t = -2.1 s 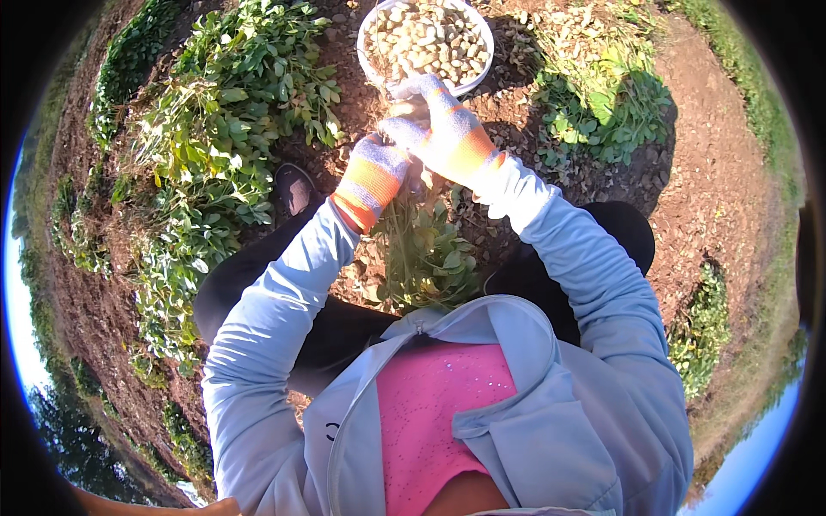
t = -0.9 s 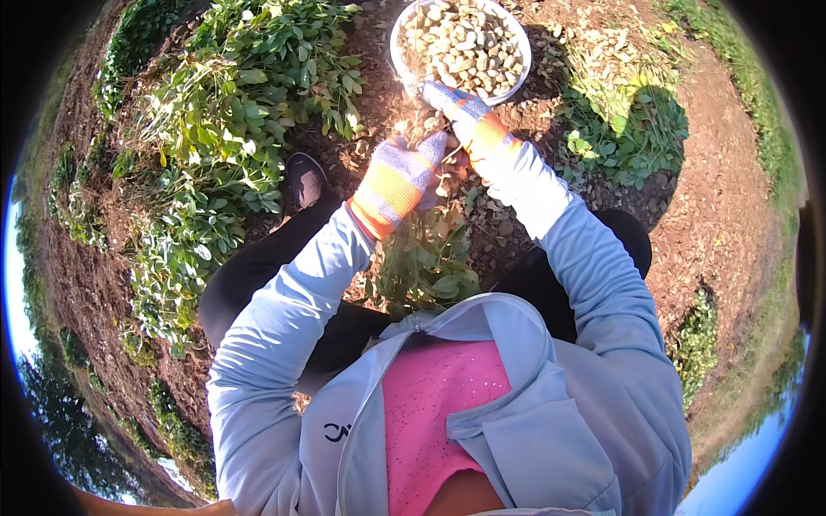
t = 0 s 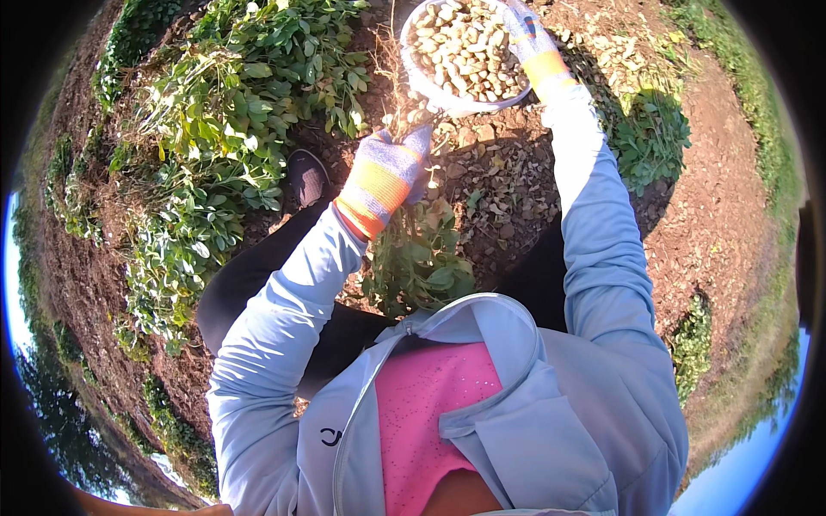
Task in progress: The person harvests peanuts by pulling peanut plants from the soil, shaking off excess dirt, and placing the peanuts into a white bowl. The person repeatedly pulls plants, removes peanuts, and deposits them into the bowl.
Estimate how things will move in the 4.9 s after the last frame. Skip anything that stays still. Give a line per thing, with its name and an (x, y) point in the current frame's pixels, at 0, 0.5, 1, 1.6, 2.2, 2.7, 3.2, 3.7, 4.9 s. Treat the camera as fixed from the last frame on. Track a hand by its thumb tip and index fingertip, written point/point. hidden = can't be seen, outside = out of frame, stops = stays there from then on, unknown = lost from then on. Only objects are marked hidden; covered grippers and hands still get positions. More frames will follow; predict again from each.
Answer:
uprooted leafy peanut plant: (410, 222) (411, 230) (419, 234) (417, 228) (440, 230) (440, 232) (422, 223) (426, 224) (411, 226)
left hand: (412, 139)/(415, 148) (423, 137)/(437, 145) (455, 172)/(450, 169) (433, 147)/(430, 155) (456, 172)/(465, 173) (441, 170)/(453, 175) (433, 172)/(439, 164) (461, 193)/(469, 177) (394, 123)/(409, 155)
right hand: (505, 28)/(501, 22) (437, 141)/(438, 99) (456, 146)/(452, 131) (507, 65)/(497, 71) (467, 173)/(448, 155) (478, 115)/(444, 135) (460, 123)/(439, 135) (443, 151)/(427, 144) (518, 47)/(502, 36)

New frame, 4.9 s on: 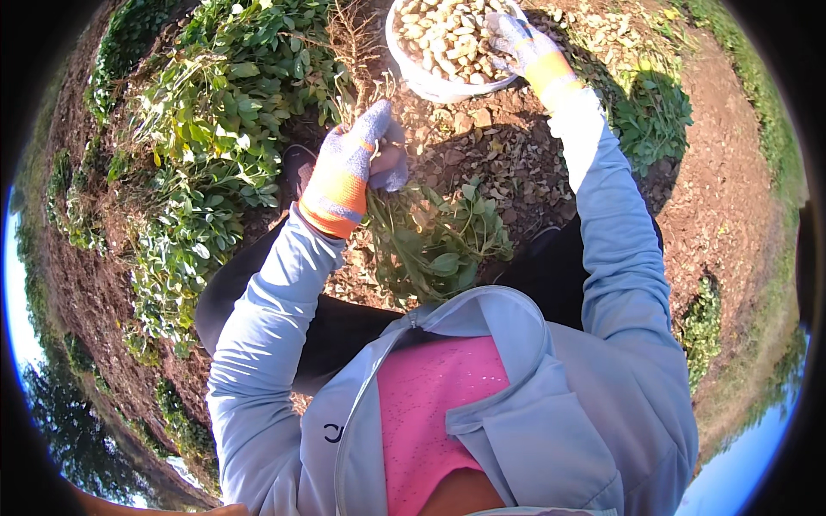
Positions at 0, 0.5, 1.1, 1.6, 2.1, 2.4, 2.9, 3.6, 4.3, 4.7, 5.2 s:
uprooted leafy peanut plant: (403, 213) (419, 218) (272, 139) (288, 140) (226, 161) (248, 151) (163, 188) hidden hidden hidden hidden
left hand: (380, 109)/(398, 141) (383, 103)/(398, 130) (365, 126)/(344, 106) (393, 170)/(427, 142) (356, 181)/(371, 156) (409, 192)/(408, 182) (290, 163)/(308, 137) (169, 257)/(151, 243) (302, 199)/(289, 182) (420, 163)/(413, 150) (422, 178)/(416, 170)
right hand: (508, 26)/(491, 17) (428, 157)/(431, 148) (520, 90)/(502, 95) (530, 101)/(504, 96) (500, 175)/(493, 163) (452, 200)/(457, 172) (556, 114)/(549, 116) (586, 109)/(569, 96) (594, 136)/(575, 135) (566, 73)/(552, 75) (514, 44)/(511, 34)

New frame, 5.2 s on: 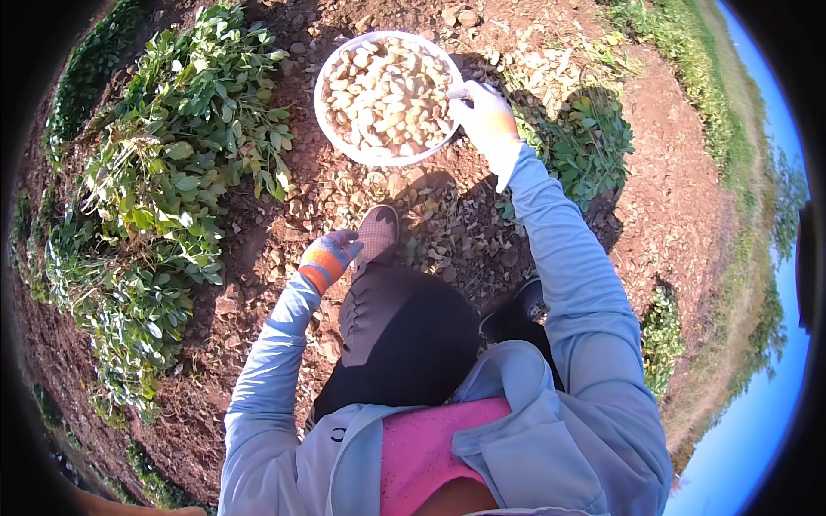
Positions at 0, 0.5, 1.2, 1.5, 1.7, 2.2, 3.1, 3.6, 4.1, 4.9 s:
left hand: (361, 248)/(354, 238) (321, 163)/(319, 155) (353, 81)/(359, 87) (362, 118)/(372, 119) (350, 139)/(360, 143) (293, 268)/(281, 254) (320, 223)/(314, 219) (323, 217)/(322, 216) (327, 208)/(322, 205) (323, 213)/(318, 208)
right hand: (450, 104)/(447, 93) (469, 137)/(471, 128) (458, 154)/(445, 153) (381, 145)/(393, 140) (387, 165)/(397, 159) (434, 142)/(436, 111) (458, 233)/(449, 233) (444, 237)/(437, 237) (437, 243)/(430, 242) (431, 246)/(426, 245)

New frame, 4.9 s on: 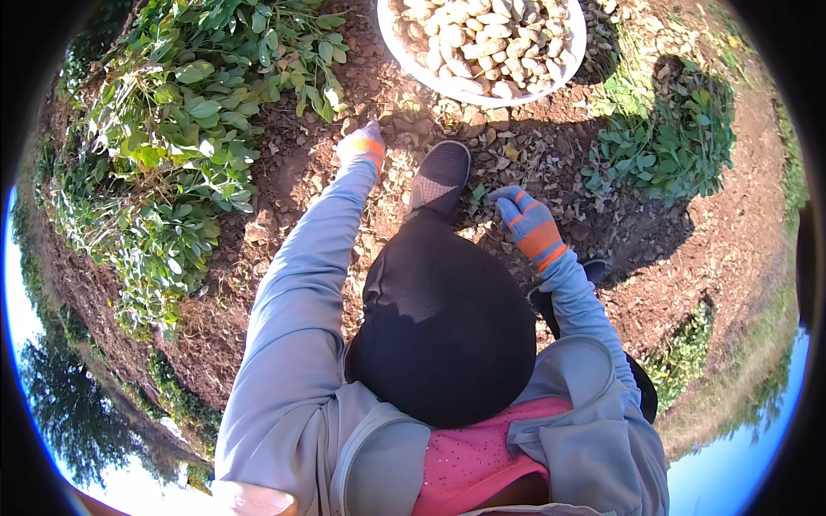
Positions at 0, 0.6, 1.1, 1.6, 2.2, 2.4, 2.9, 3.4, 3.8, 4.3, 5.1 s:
left hand: (377, 137)/(372, 130) (378, 135)/(374, 129) (387, 133)/(385, 127) (346, 43)/(363, 41) (352, 174)/(359, 167) (354, 203)/(357, 193) (352, 210)/(349, 206) (360, 198)/(359, 193) (381, 183)/(384, 182) (386, 96)/(392, 97) (451, 96)/(454, 86)
right hand: (502, 203)/(495, 200) (501, 200)/(493, 196) (508, 202)/(500, 199) (510, 202)/(500, 201) (507, 206)/(498, 204) (505, 207)/(497, 205) (503, 209)/(495, 207) (506, 210)/(499, 207) (501, 209)/(496, 206) (498, 210)/(494, 206) (493, 143)/(476, 137)

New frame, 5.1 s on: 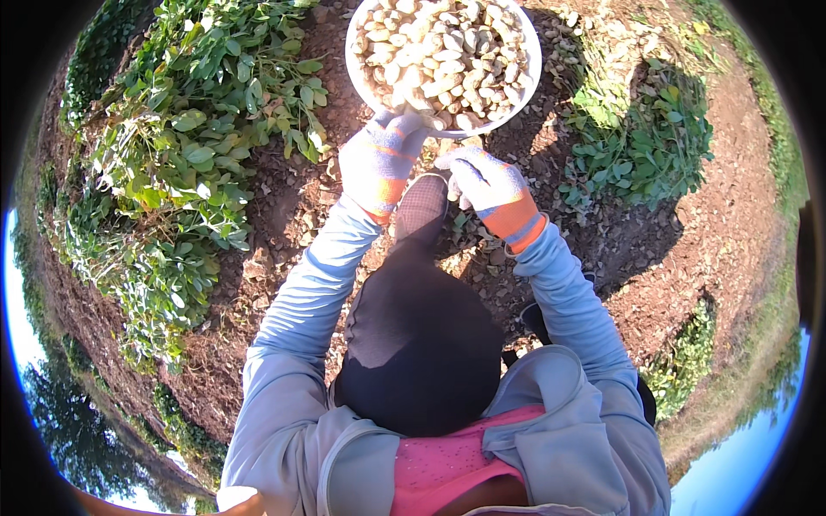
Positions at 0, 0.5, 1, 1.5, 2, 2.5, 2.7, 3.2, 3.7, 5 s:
left hand: (419, 133)/(420, 124) (428, 141)/(426, 132) (445, 133)/(445, 124) (427, 133)/(434, 153) (362, 185)/(350, 156) (435, 14)/outside (448, 16)/outside (452, 15)/outside (457, 30)/(467, 9) (421, 6)/(431, 5)
right hand: (461, 173)/(446, 169) (470, 135)/(461, 115) (463, 133)/(459, 106) (451, 176)/(447, 157) (499, 122)/(493, 92) (533, 136)/(523, 120) (536, 155)/(524, 145) (526, 164)/(516, 156) (534, 85)/(522, 69) (481, 8)/outside

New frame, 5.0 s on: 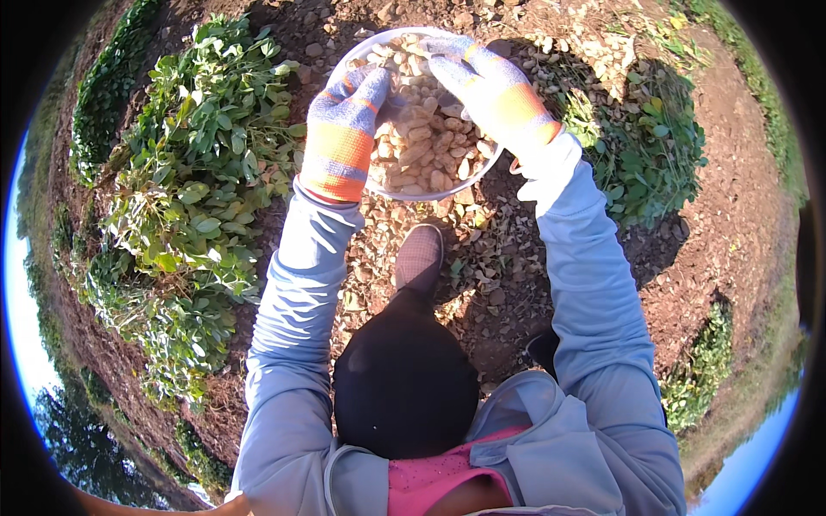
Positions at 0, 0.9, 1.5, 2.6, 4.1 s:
left hand: (380, 78)/(391, 74) (339, 218)/(345, 208) (361, 205)/(358, 193) (363, 143)/(335, 105) (476, 178)/(489, 165)
right hand: (437, 69)/(432, 53) (420, 115)/(423, 87) (400, 83)/(400, 49) (451, 83)/(448, 75) (621, 163)/(650, 148)

